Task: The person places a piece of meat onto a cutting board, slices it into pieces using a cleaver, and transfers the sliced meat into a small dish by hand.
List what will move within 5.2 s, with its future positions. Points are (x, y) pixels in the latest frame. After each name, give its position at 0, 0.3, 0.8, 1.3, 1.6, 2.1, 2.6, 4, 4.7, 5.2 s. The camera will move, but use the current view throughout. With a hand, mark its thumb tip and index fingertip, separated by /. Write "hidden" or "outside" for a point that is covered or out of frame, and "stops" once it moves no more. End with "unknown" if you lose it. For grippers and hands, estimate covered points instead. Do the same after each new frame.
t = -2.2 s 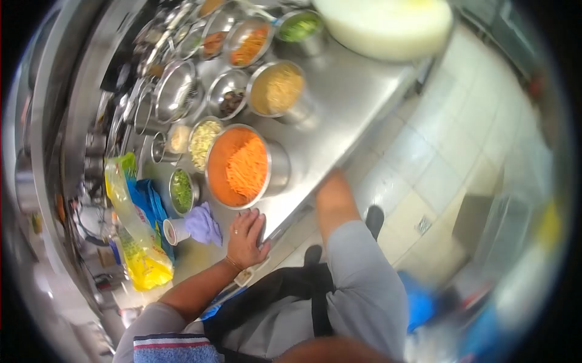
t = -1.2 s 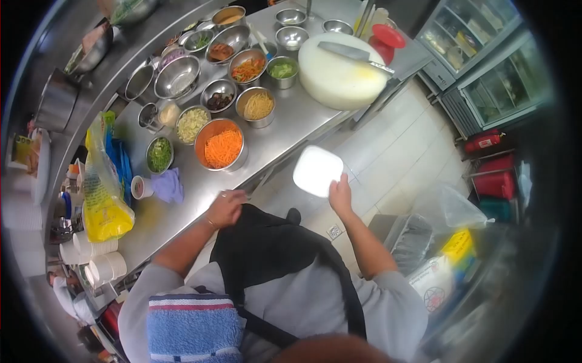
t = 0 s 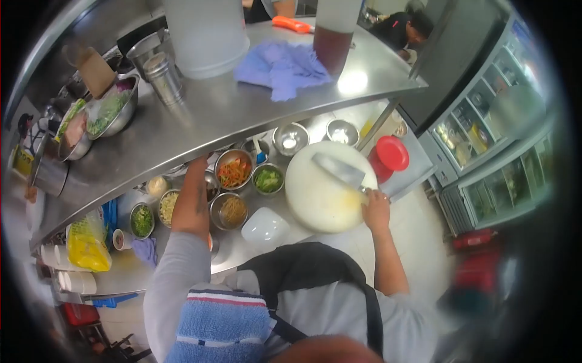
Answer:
steel cleaver: (342, 172) (345, 170) (362, 192) (364, 194) (368, 193) (379, 188) (385, 187) (373, 181) (390, 183) (381, 182)
round metal strainer: (231, 136) (236, 137) (323, 159) (280, 127) (225, 131) (232, 135) stops
browned block of pork: (252, 146) (279, 153) (330, 167) (343, 179) (343, 179) (343, 179) (352, 174) (343, 180) stops
left hand: (204, 137)/(203, 136) (208, 149)/(209, 152) (306, 175)/(301, 175) (265, 155)/(263, 159) (194, 138)/(191, 140) (320, 170)/(314, 164) (351, 188)/(350, 177) (275, 245)/(271, 248) (315, 243)/(311, 239) (352, 193)/(340, 174)
right hand: (364, 205)/(369, 189) (367, 196)/(366, 183) (381, 212)/(379, 213) (374, 217)/(374, 218) (374, 219)/(372, 217) (382, 215)/(381, 214) (391, 212)/(389, 212) (383, 208)/(381, 205) (403, 204)/(402, 204) (397, 200)/(399, 197)

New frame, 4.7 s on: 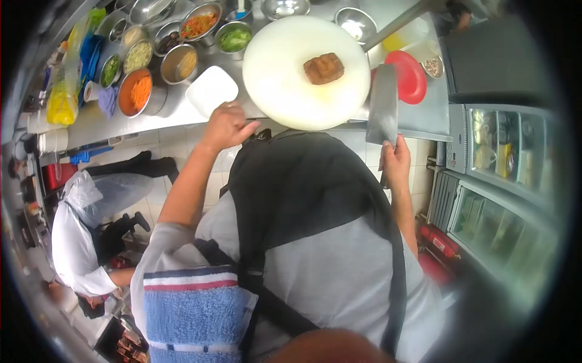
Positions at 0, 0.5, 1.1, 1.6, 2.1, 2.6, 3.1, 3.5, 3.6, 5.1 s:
steel cleaver: (383, 106) (372, 98) (360, 90) (351, 80) (350, 81) (342, 83) (337, 79) (343, 87) (346, 91) (344, 86)
left hand: (250, 126)/(247, 119) (323, 86)/(317, 57) (326, 87)/(314, 57) (326, 81)/(318, 59) (326, 82)/(320, 60) (326, 82)/(321, 60) (326, 84)/(322, 58) (328, 76)/(320, 50) (335, 68)/(327, 43) (322, 83)/(315, 63)
right hand: (385, 142)/(384, 140) (380, 132)/(385, 129) (375, 123)/(382, 120) (374, 106)/(379, 105) (374, 106)/(376, 105) (367, 113)/(368, 103) (358, 111)/(360, 102) (362, 117)/(364, 108) (363, 119)/(364, 110) (365, 115)/(371, 110)

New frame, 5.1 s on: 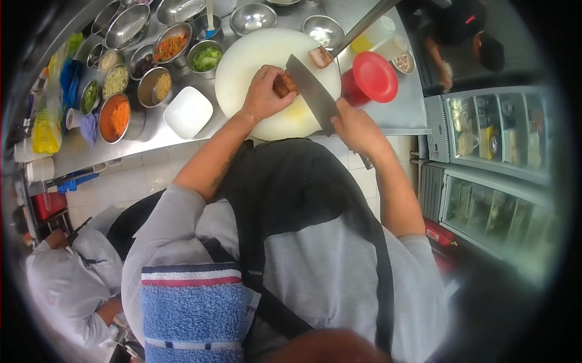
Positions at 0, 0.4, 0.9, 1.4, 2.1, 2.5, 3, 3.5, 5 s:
steel cleaver: (313, 93) (308, 95) (306, 99) (307, 96) (308, 97) (301, 94) (307, 100) (350, 122) (353, 122)
browned block of pork: (285, 84) (286, 87) (288, 85) (284, 85) (284, 85) (284, 85) (286, 89) (297, 79) (297, 81)
purple cloth: (89, 127) (89, 127) (89, 127) (89, 127) (102, 141) (105, 145) stops
left hand: (292, 94)/(284, 75) (290, 94)/(283, 76) (287, 101)/(275, 76) (82, 140)/(71, 146) (114, 144)/(113, 143) (126, 107)/(110, 105) (291, 103)/(279, 79) (308, 90)/(290, 65) (307, 92)/(286, 68)
right hand: (336, 120)/(342, 114) (331, 120)/(335, 113) (323, 120)/(324, 103) (328, 116)/(329, 105) (324, 118)/(329, 105) (324, 116)/(324, 105) (333, 125)/(333, 117) (365, 152)/(372, 145) (368, 156)/(373, 150)

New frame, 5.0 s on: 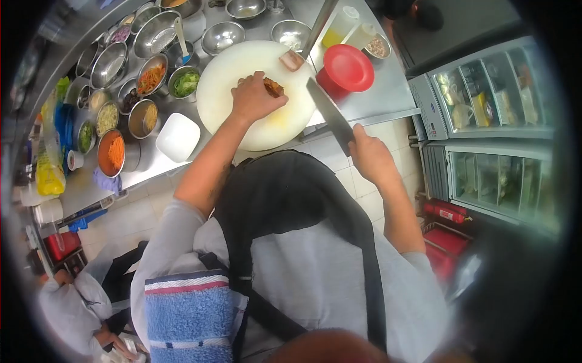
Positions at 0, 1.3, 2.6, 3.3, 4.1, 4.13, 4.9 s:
steel cleaver: (331, 116) (279, 109) (273, 106) (278, 109) (271, 105) (272, 105) (341, 113)
browned block of pork: (272, 88) (257, 102) (258, 102) (257, 105) (257, 105) (257, 105) hidden
left hand: (282, 97)/(259, 78) (266, 111)/(250, 93) (267, 113)/(252, 94) (112, 176)/(106, 174) (250, 125)/(228, 95) (258, 124)/(239, 96) (282, 100)/(262, 82)
right hand: (353, 147)/(357, 140) (307, 131)/(313, 122) (303, 126)/(300, 117) (304, 126)/(301, 108) (305, 125)/(303, 116) (305, 125)/(303, 117) (358, 142)/(364, 136)

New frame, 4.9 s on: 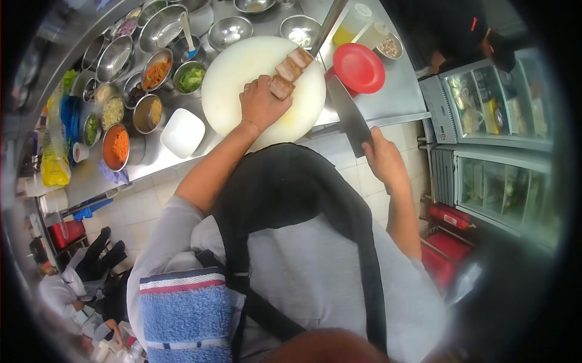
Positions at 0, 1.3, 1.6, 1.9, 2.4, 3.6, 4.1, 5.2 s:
steel cleaver: (349, 115) (329, 116) (313, 115) (277, 111) (269, 114) (267, 111) (274, 105) (270, 105)
left hand: (288, 100)/(268, 80) (268, 114)/(245, 99) (261, 117)/(250, 93) (256, 117)/(246, 98) (255, 116)/(246, 101) (255, 113)/(247, 102) (260, 108)/(250, 95) (261, 107)/(250, 95)
right hand: (365, 146)/(372, 140) (347, 146)/(354, 140) (333, 142)/(340, 134) (306, 134)/(311, 126) (306, 135)/(305, 127) (299, 131)/(298, 122) (309, 125)/(308, 117) (305, 127)/(300, 117)

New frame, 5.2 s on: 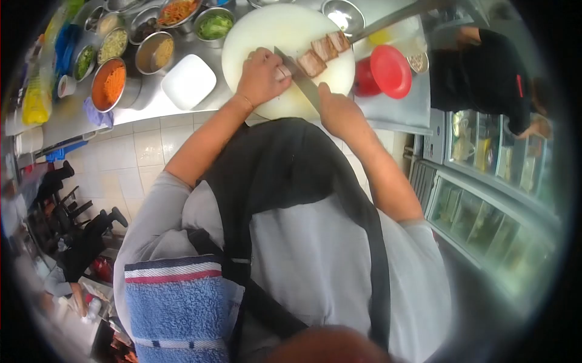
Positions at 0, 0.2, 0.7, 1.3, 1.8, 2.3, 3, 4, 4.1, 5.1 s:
steel cleaver: (300, 79) (303, 82) (301, 82) (304, 75) (294, 87) (289, 83) (341, 83) (368, 102) (369, 104) (369, 109)
left hand: (288, 77)/(280, 62) (269, 70)/(249, 41) (104, 119)/(97, 114) (275, 88)/(269, 72) (274, 84)/(269, 71) (274, 82)/(269, 72) (292, 82)/(285, 53) (269, 78)/(292, 70) (268, 71)/(290, 64) (318, 64)/(314, 25)
right hand: (331, 112)/(328, 100) (329, 108)/(327, 91) (327, 110)/(328, 95) (332, 108)/(333, 99) (329, 121)/(327, 110) (323, 115)/(321, 104) (351, 121)/(361, 114) (365, 137)/(374, 134) (366, 137)/(374, 135) (364, 141)/(372, 139)

